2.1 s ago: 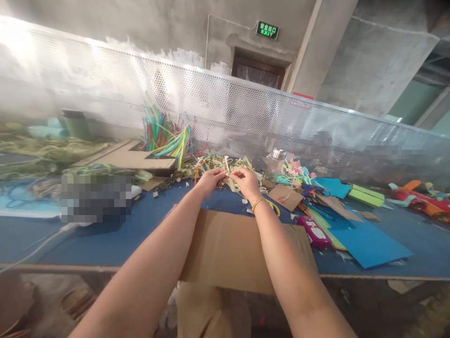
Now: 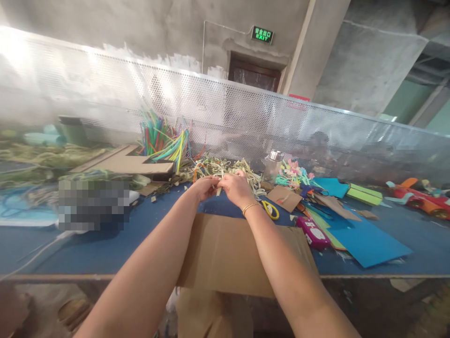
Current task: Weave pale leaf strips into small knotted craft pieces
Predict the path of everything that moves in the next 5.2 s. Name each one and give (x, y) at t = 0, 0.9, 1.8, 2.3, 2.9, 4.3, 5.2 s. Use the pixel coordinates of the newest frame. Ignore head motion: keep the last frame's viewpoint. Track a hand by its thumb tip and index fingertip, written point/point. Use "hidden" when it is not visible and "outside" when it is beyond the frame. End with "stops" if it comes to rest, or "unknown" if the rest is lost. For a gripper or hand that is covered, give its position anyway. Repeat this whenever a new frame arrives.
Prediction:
pale woven leaf strip piece: (219, 186) (226, 178) (226, 180) (228, 176) (228, 175) (218, 186) (227, 179)
left hand: (223, 182)/(219, 180) (227, 181)/(225, 175) (229, 182)/(226, 178) (232, 179)/(231, 174) (231, 175)/(230, 173) (222, 185)/(221, 184) (228, 184)/(229, 179)
right hand: (223, 185)/(218, 190) (226, 178)/(230, 180) (228, 178)/(229, 179) (229, 176)/(230, 177) (230, 176)/(231, 177) (221, 186)/(217, 190) (226, 180)/(229, 182)

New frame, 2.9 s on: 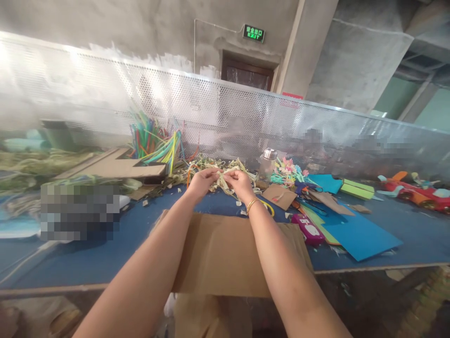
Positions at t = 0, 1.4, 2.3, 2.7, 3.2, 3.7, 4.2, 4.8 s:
pale woven leaf strip piece: (221, 176) (212, 187) (220, 179) (217, 181) (220, 180) (218, 184) (213, 180) (214, 178)
left hand: (223, 176)/(223, 173) (215, 186)/(214, 185) (221, 185)/(223, 179) (219, 188)/(223, 179) (223, 181)/(221, 179) (217, 180)/(214, 178) stops
right hand: (223, 176)/(225, 177) (214, 187)/(211, 191) (219, 181)/(223, 182) (217, 180)/(222, 183) (218, 179)/(223, 179) (218, 177)/(219, 181) (215, 178)/(213, 177) (212, 178)/(214, 181)

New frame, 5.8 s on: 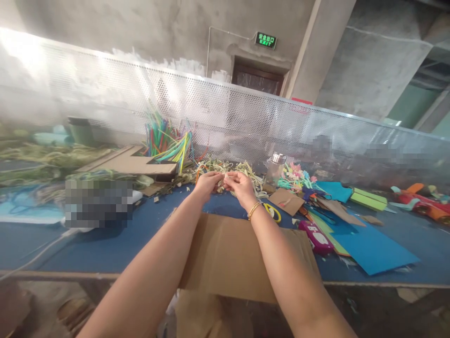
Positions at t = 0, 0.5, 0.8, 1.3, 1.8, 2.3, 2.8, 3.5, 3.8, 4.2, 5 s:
left hand: (226, 176)/(223, 178) (229, 178)/(228, 179) (231, 181)/(230, 180) (230, 182)/(228, 179) (231, 183)/(228, 181) (230, 180)/(227, 178) (229, 181)/(228, 179) (230, 182)/(227, 177) (232, 185)/(230, 180) (236, 187)/(231, 185) (231, 181)/(226, 177)
right hand: (224, 178)/(226, 177) (230, 180)/(230, 183) (233, 182)/(232, 185) (232, 182)/(230, 183) (233, 182)/(232, 184) (231, 180)/(231, 176) (231, 180)/(232, 181) (231, 180)/(232, 181) (233, 178)/(233, 179) stops

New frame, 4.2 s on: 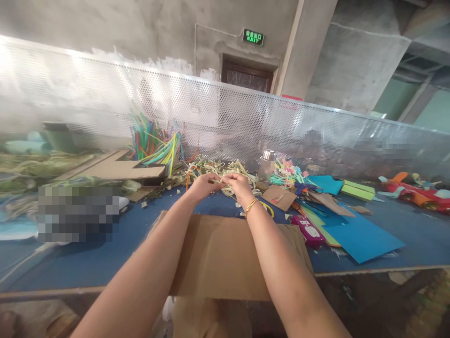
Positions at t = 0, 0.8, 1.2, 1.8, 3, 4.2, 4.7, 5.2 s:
left hand: (227, 187)/(222, 185) (221, 181)/(216, 177) (223, 182)/(222, 177) (221, 174)/(220, 170) (224, 181)/(223, 180) (224, 183)/(222, 174) (228, 187)/(226, 186) (226, 185)/(225, 186)

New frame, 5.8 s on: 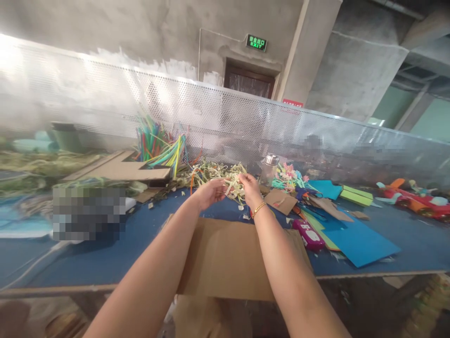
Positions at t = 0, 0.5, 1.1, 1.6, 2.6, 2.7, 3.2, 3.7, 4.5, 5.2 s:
pale woven leaf strip piece: (231, 184) (230, 181) (225, 185) (225, 190) (228, 192) (227, 192) (222, 186) (222, 185) (224, 177) (226, 185)
left hand: (228, 183)/(231, 181) (228, 185)/(226, 184) (232, 188)/(228, 188) (229, 186)/(226, 189) (232, 191)/(229, 192) (231, 190)/(229, 192) (224, 180)/(224, 181) (227, 187)/(223, 187) (224, 180)/(223, 175) (229, 184)/(225, 185)
right hand: (239, 174)/(239, 178) (234, 176)/(233, 176) (226, 181)/(226, 183) (227, 182)/(226, 184) (230, 180)/(231, 182) (230, 180)/(231, 182) (226, 184)/(227, 188) (226, 184)/(228, 187) (225, 183)/(228, 183) (229, 179)/(230, 183)

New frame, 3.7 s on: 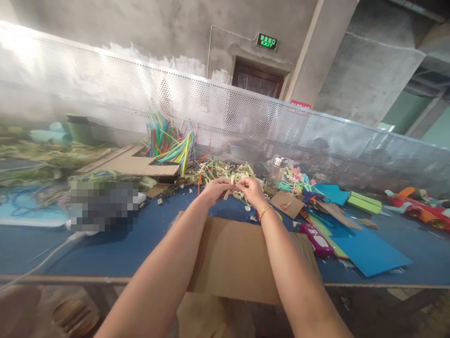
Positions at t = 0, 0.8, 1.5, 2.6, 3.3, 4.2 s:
left hand: (237, 188)/(232, 187) (234, 180)/(233, 175) (239, 184)/(235, 185) (238, 189)/(233, 191) (235, 183)/(235, 180) (238, 185)/(238, 187)

